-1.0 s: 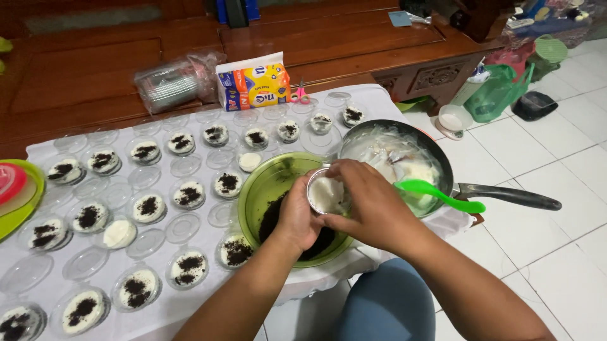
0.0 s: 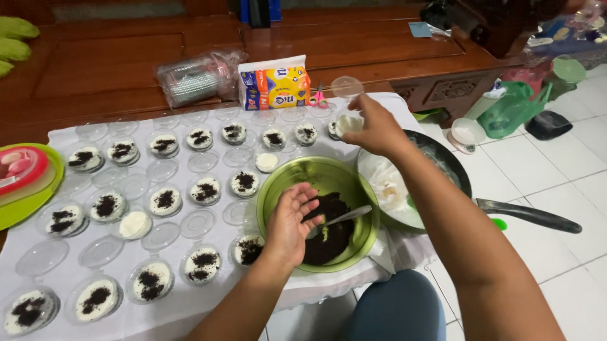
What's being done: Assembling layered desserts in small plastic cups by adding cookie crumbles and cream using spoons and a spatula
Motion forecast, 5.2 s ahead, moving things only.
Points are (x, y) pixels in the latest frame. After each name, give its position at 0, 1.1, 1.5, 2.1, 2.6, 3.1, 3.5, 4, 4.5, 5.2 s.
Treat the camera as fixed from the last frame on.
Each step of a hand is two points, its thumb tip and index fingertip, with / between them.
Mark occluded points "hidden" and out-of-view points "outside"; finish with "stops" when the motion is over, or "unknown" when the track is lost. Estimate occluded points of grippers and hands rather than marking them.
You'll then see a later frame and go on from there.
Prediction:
small plastic cup of white cream: (349, 125) (334, 156) stops
black-handled pan of cream: (414, 182) (414, 182) (414, 182) (413, 182) (424, 187) (429, 187) stops
metal spoon: (338, 220) (338, 220) (338, 220) (338, 220) (338, 220) (338, 220) (338, 220) (329, 224) (321, 227) (334, 222)
left hand: (295, 189)/(309, 186) (297, 192)/(312, 191) (284, 191)/(298, 189) (284, 195)/(299, 193) (286, 196)/(301, 195) (290, 194)/(305, 194) (278, 173)/(317, 163) (270, 170)/(297, 153) (274, 171)/(310, 160) (330, 206)/(320, 186)
right hand: (344, 139)/(350, 109) (375, 143)/(382, 126) (496, 193)/(496, 195) (516, 221)/(511, 205) (531, 217)/(521, 201) (548, 219)/(547, 196) (403, 210)/(397, 198) (331, 237)/(313, 214) (327, 236)/(342, 238) (338, 232)/(342, 221)

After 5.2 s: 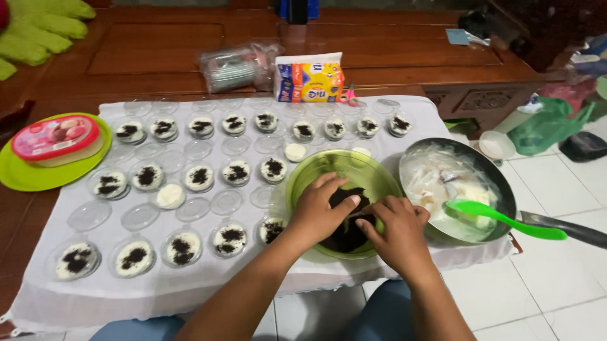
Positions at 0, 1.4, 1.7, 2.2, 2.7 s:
small plastic cup of white cream: (170, 196) (172, 193) (189, 173) (319, 188) (320, 183)
left hand: (357, 198)/(347, 179) (141, 193)/(151, 198) (161, 171)/(161, 175) (304, 176)/(301, 181) (307, 153)/(331, 165)
right hand: (360, 225)/(365, 215) (366, 225)/(369, 217) (346, 215)/(349, 205) (340, 182)/(334, 174) (339, 175)/(335, 163)

